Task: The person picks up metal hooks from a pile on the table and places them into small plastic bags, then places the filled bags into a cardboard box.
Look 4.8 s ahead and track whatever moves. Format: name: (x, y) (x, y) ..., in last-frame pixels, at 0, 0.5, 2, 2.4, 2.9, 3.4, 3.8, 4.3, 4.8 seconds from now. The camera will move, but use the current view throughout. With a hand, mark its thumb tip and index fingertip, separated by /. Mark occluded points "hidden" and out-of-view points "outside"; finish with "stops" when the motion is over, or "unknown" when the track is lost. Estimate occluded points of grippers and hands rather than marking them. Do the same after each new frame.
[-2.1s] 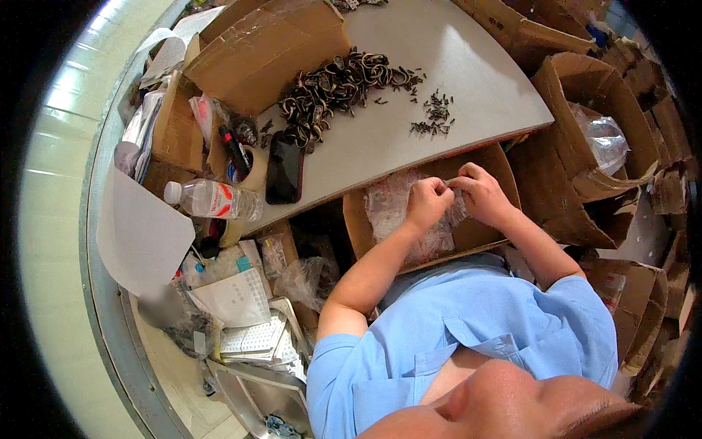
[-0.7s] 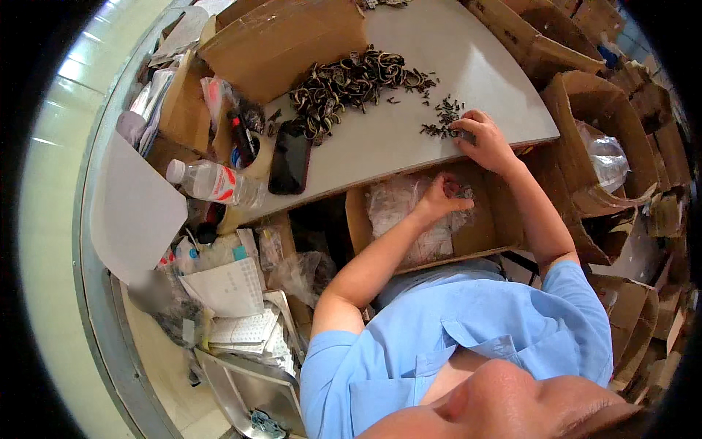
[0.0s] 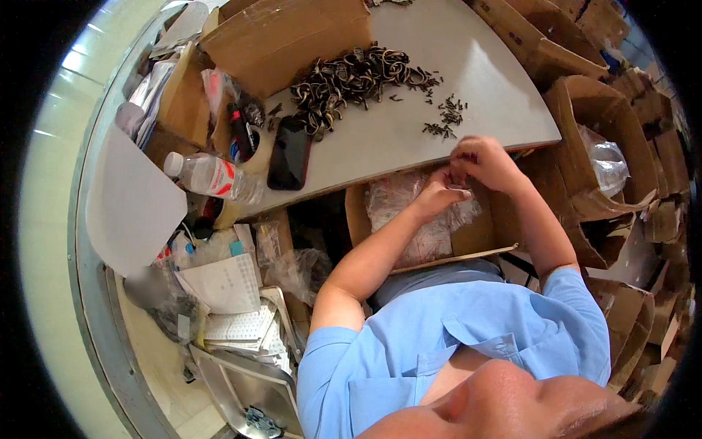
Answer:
small clear plastic bag: (460, 187) (459, 191) (455, 198) (460, 192) (457, 187) outside hidden hidden hidden
small clear plastic bag: hidden hidden hidden hidden hidden hidden (448, 210) (460, 200) (461, 198)
bronze metal hook: hidden (419, 69) (449, 195) (460, 195) (456, 192) hidden hidden hidden hidden
left hand: (468, 194)/(465, 178) (469, 203)/(465, 182) (459, 208)/(460, 160) (457, 184)/(455, 177) (448, 175)/(450, 179) (447, 235)/(459, 217) (456, 215)/(452, 213) (454, 192)/(456, 189) (458, 191)/(453, 190)
right hand: (459, 162)/(455, 156) (424, 71)/(420, 61) (464, 201)/(457, 195) (467, 186)/(469, 175) (474, 189)/(477, 184) (375, 11)/(367, 16) (452, 176)/(449, 172) (466, 197)/(464, 188) (469, 196)/(473, 192)

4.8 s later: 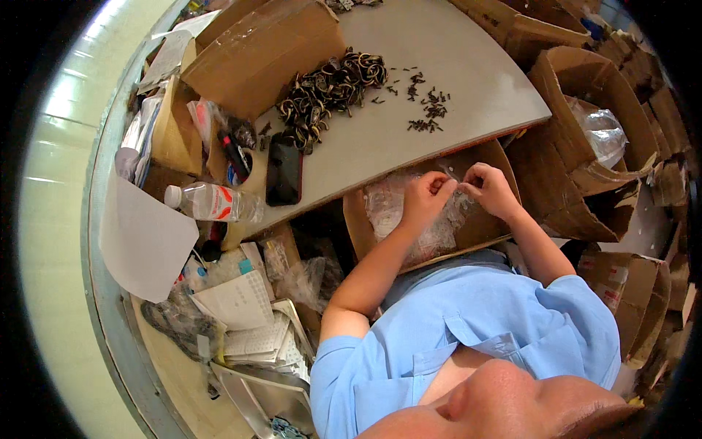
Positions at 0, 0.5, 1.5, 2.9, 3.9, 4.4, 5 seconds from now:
small clear plastic bag: (456, 190) (458, 193) (451, 196) (445, 177) (442, 175) stops
left hand: (452, 184)/(448, 183) (454, 184)/(456, 189) (437, 167)/(443, 189) (460, 182)/(454, 171) stops
right hand: (464, 187)/(468, 183) (461, 187)/(462, 186) (467, 210)/(459, 203) (435, 146)/(435, 142) (387, 124)/(377, 114) (392, 88)/(388, 80) (372, 118)/(369, 116)

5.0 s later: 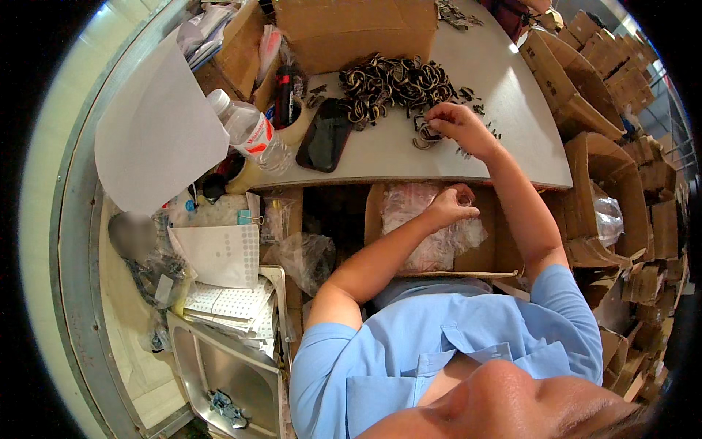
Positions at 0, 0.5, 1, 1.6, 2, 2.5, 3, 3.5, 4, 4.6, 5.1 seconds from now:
small clear plastic bag: (464, 200) (465, 201) (465, 200) (464, 199) (461, 200) (461, 199) (460, 195) (461, 213) (471, 205) (476, 212) outside
bronze metal hook: (430, 130) (429, 131) (427, 126) (418, 121) (416, 139) (448, 158) (473, 169) hidden hidden (472, 218) hidden
bronze metal hook: (421, 140) (421, 140) (430, 136) (419, 139) (412, 141) (440, 163) (446, 165) stops
left hand: (478, 213)/(471, 200) (479, 215)/(472, 202) (478, 215)/(471, 202) (478, 214)/(474, 199) (477, 215)/(476, 201) (474, 208)/(469, 198) (472, 204)/(469, 192) (465, 218)/(471, 188) (474, 203)/(474, 195) (468, 195)/(469, 202) (449, 246)/(463, 235)
right hand: (432, 124)/(428, 122) (431, 124)/(430, 116) (437, 126)/(437, 120) (419, 119)/(418, 109) (425, 149)/(426, 142) (460, 163)/(459, 157) (483, 165)/(480, 158) (464, 210)/(460, 201) (479, 208)/(481, 205) (489, 214)/(493, 216) (465, 26)/(452, 23)

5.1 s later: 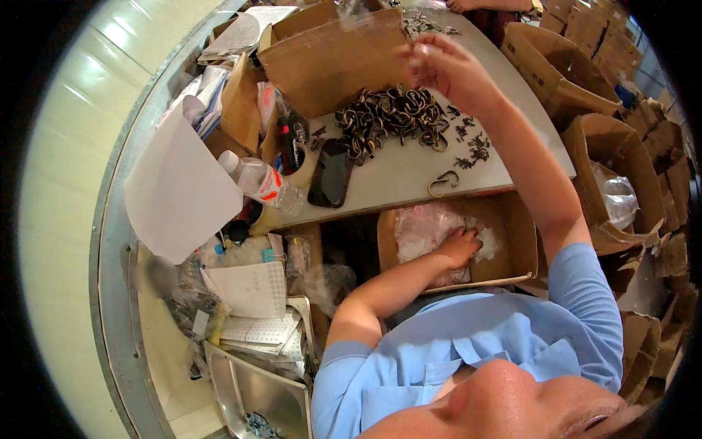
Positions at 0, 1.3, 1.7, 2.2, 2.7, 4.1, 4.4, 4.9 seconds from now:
left hand: (465, 259)/(478, 245) (474, 216)/(475, 212) (478, 222)/(479, 224) (469, 217)/(473, 219) (475, 218)/(475, 223) (487, 241)/(479, 217) (482, 230)/(473, 217) (484, 228)/(475, 216)
right hand: (422, 48)/(411, 48) (483, 222)/(484, 222) (481, 225)/(485, 221) (480, 225)/(483, 216) (482, 226)/(485, 207) (488, 227)/(479, 222) (475, 163)/(481, 160) (478, 172)/(483, 169)

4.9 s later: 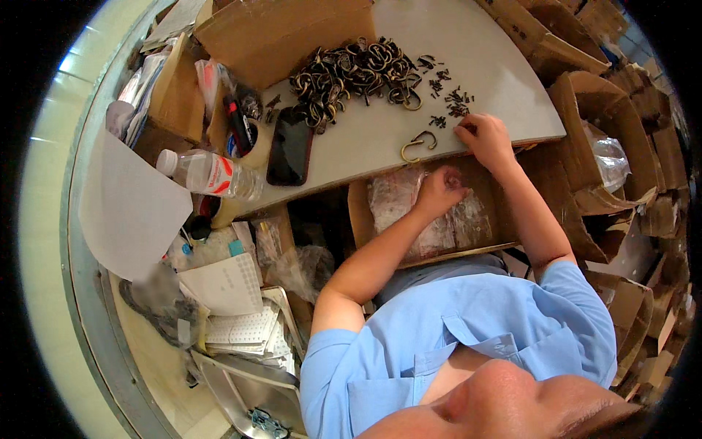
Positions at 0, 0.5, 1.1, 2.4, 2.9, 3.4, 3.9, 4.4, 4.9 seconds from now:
small clear plastic bag: (454, 183) (456, 183) (449, 176) (458, 201) (456, 199) (465, 186) (463, 186) outside hidden
bronze metal hook: (418, 146) (414, 149) (428, 157) (459, 198) (455, 197) (464, 189) (461, 189) hidden hidden
left hand: (468, 192)/(457, 178) (472, 189)/(465, 175) (464, 185)/(458, 168) (462, 206)/(467, 172) (469, 213)/(469, 166) (458, 174)/(460, 176) (454, 168)/(456, 175) (455, 229)/(465, 210) (459, 208)/(457, 206)
right hand: (458, 131)/(463, 127) (427, 145)/(421, 131) (439, 146)/(433, 138) (471, 203)/(460, 193) (468, 206)/(466, 196) (471, 185)/(476, 178) (478, 187)/(483, 184) outside (466, 184)/(461, 173)

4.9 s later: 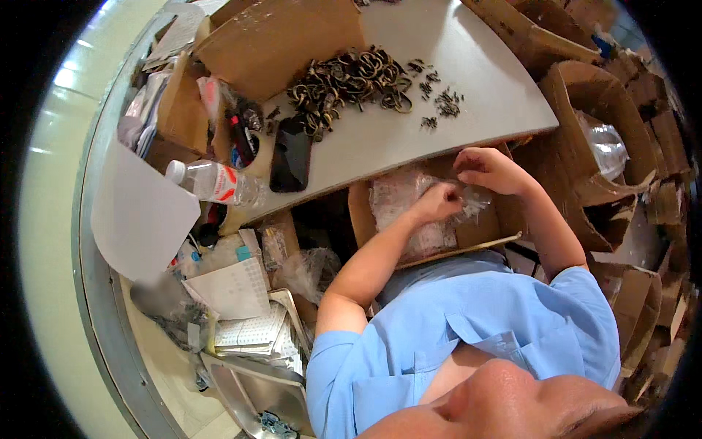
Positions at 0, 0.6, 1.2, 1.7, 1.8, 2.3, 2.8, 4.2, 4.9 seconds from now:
small clear plastic bag: (469, 201) (461, 194) (464, 194) (463, 200) (463, 201) (460, 200) (462, 201) (450, 179) (391, 173)
left hand: (460, 207)/(457, 206) (452, 186)/(453, 188) (461, 182)/(464, 187) (461, 193)/(457, 195) (459, 194)/(453, 197) (445, 168)/(451, 189) (469, 201)/(460, 178) (464, 185)/(459, 175) (399, 193)/(404, 176)
right hand: (462, 182)/(458, 172) (471, 194)/(471, 187) (469, 190)/(471, 187) (472, 192)/(470, 187) (471, 193)/(468, 187) (476, 213)/(468, 205) (471, 191)/(456, 185) (428, 114)/(421, 108) (462, 188)/(459, 180)

